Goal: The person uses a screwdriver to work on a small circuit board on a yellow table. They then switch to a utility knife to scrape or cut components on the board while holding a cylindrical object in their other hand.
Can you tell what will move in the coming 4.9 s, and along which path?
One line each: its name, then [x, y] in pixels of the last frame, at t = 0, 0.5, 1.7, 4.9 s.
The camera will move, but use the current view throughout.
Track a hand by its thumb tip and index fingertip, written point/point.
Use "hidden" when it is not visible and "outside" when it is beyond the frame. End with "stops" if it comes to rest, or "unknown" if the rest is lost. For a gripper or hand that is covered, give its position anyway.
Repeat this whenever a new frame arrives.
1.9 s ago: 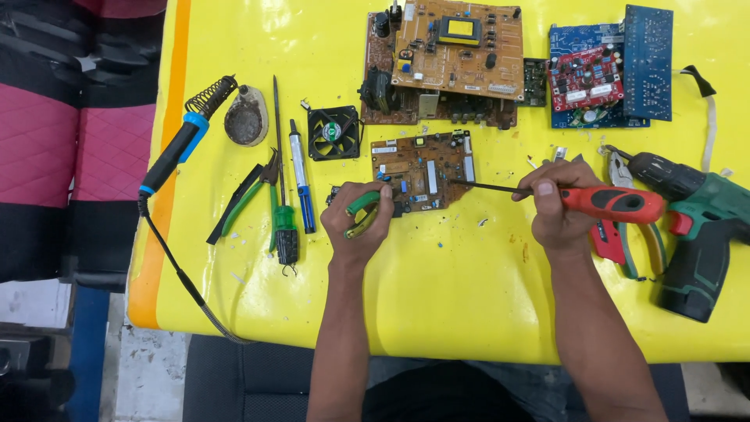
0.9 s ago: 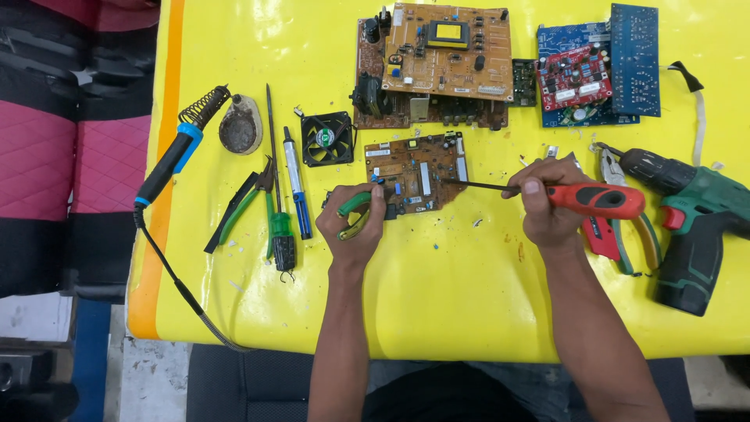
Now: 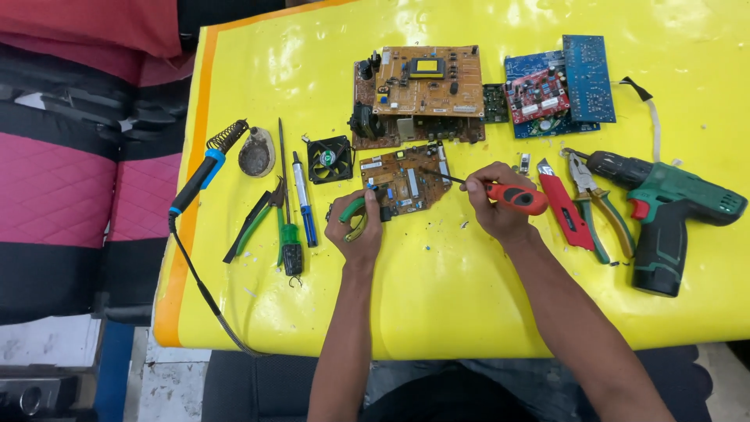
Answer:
red-handled screwdriver: [497, 191] [497, 192] [614, 237] [603, 223]
small green-handled pliers: [353, 215] [354, 220] [330, 232] [312, 209]
left hand: [368, 192]/[367, 192] [367, 197]/[365, 195] [338, 220]/[331, 215] [295, 252]/[279, 240]
right hand: [470, 180]/[474, 185] [475, 177]/[476, 183] [617, 241]/[596, 232] [606, 258]/[592, 220]

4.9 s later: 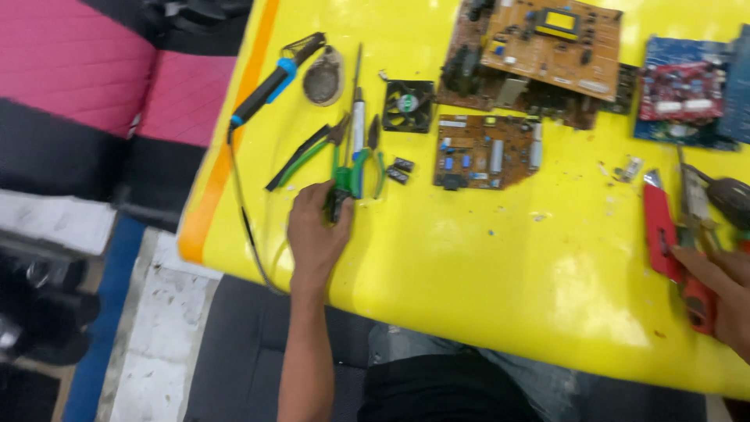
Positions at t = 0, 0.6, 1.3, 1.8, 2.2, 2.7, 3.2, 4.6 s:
red-handled screwdriver: [694, 258] [695, 252] [698, 256] [682, 238] [672, 243] stops
green and black screwdriver: [345, 176] [350, 174] [353, 175] [351, 175] [336, 177] [331, 184] [327, 183] [263, 244]
red utility knife: [660, 225] [660, 225] [660, 225] [654, 225] [663, 216] [650, 213] [646, 228] [682, 223]
left hand: [348, 200]/[333, 183] [355, 199]/[334, 189] [355, 202]/[337, 191] [351, 202]/[333, 190] [330, 199]/[311, 196] [323, 208]/[303, 205] [315, 206]/[298, 204] [209, 298]/[209, 252]
right hand: [679, 294]/[680, 252] [677, 292]/[704, 254] [690, 294]/[729, 272] [643, 273]/[670, 240] [661, 264]/[670, 234] [636, 266]/[643, 240] [644, 256]/[652, 248] [742, 255]/[724, 226]

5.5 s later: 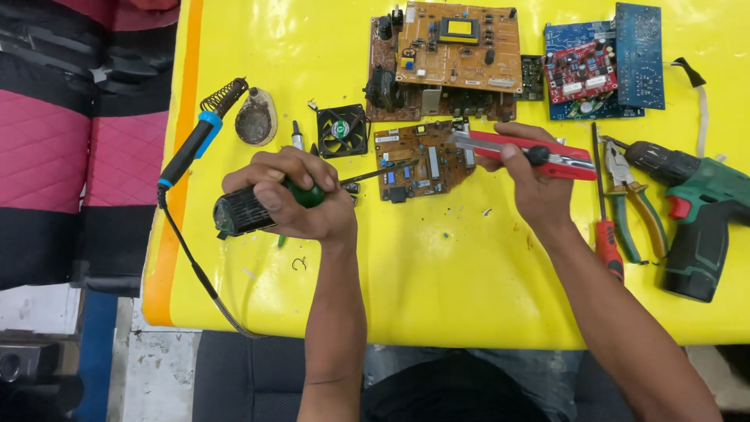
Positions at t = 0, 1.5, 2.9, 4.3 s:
green and black screwdriver: [307, 192] [319, 153] [347, 113] [346, 119]
red utility knife: [525, 154] [500, 172] [488, 170] [486, 175]
left hand: [255, 188]/[277, 181] [330, 111]/[343, 147] [402, 70]/[376, 112] [393, 72]/[386, 118]
right hand: [501, 150]/[498, 128] [474, 160]/[472, 143] [464, 156]/[466, 143] [461, 160]/[458, 152]

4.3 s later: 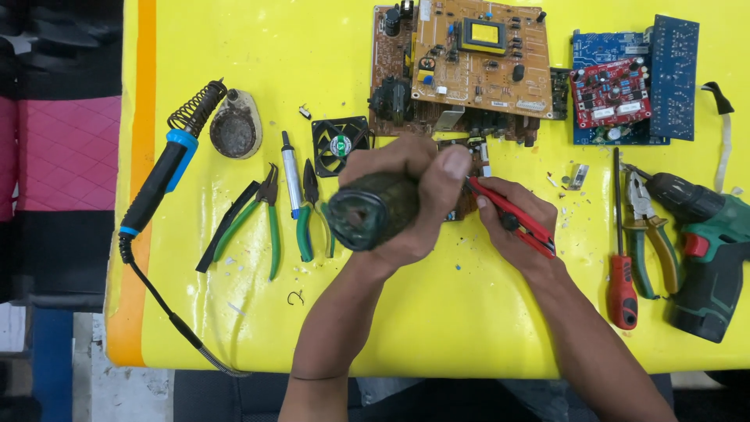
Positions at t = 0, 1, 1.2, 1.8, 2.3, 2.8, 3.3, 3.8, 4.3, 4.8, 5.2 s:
green and black screwdriver: [387, 202] [359, 189] [383, 195] [357, 194] [361, 190] [360, 178] [350, 188] [364, 192] [360, 186] stops
left hand: [457, 151]/[437, 199] [420, 130]/[415, 182] [459, 146]/[432, 198] [424, 137]/[415, 187] [429, 130]/[420, 184] [424, 125]/[415, 174] [410, 129]/[402, 182] [427, 131]/[419, 184] [424, 126]/[415, 178] [416, 130]/[410, 179] [410, 131]/[398, 180]

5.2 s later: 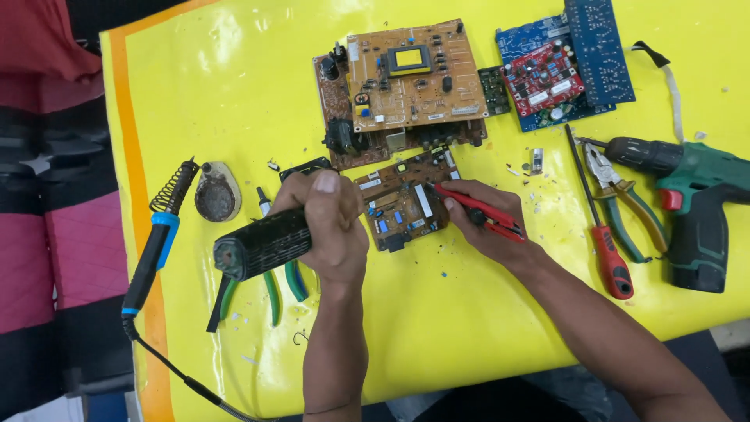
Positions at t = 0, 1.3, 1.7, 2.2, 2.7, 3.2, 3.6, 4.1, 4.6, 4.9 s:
green and black screwdriver: [295, 232] [303, 238] [301, 239] [301, 237] [296, 233] [294, 234] [284, 238] [276, 231] [283, 236] [278, 234]
left hand: [328, 175]/[332, 218] [342, 183]/[345, 225] [341, 181]/[349, 226] [342, 179]/[349, 224] [332, 179]/[338, 220] [337, 179]/[344, 224] [330, 183]/[330, 229] [318, 177]/[325, 220] [327, 181]/[332, 226] [319, 177]/[325, 220]

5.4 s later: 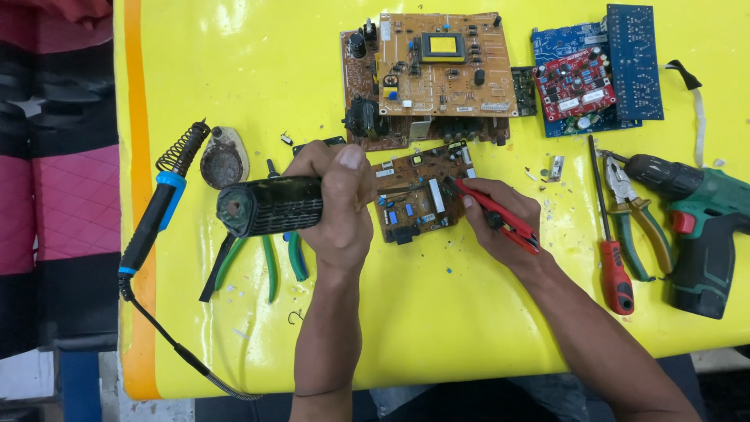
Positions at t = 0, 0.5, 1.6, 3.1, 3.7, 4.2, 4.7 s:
green and black screwdriver: [302, 202] [298, 200] [309, 204] [306, 209] [280, 196] [293, 203] [283, 202]
left hand: [355, 150]/[355, 197] [349, 149]/[348, 193] [359, 149]/[358, 196] [355, 154]/[354, 200] [318, 138]/[321, 184] [324, 147]/[330, 191] [304, 147]/[313, 188]

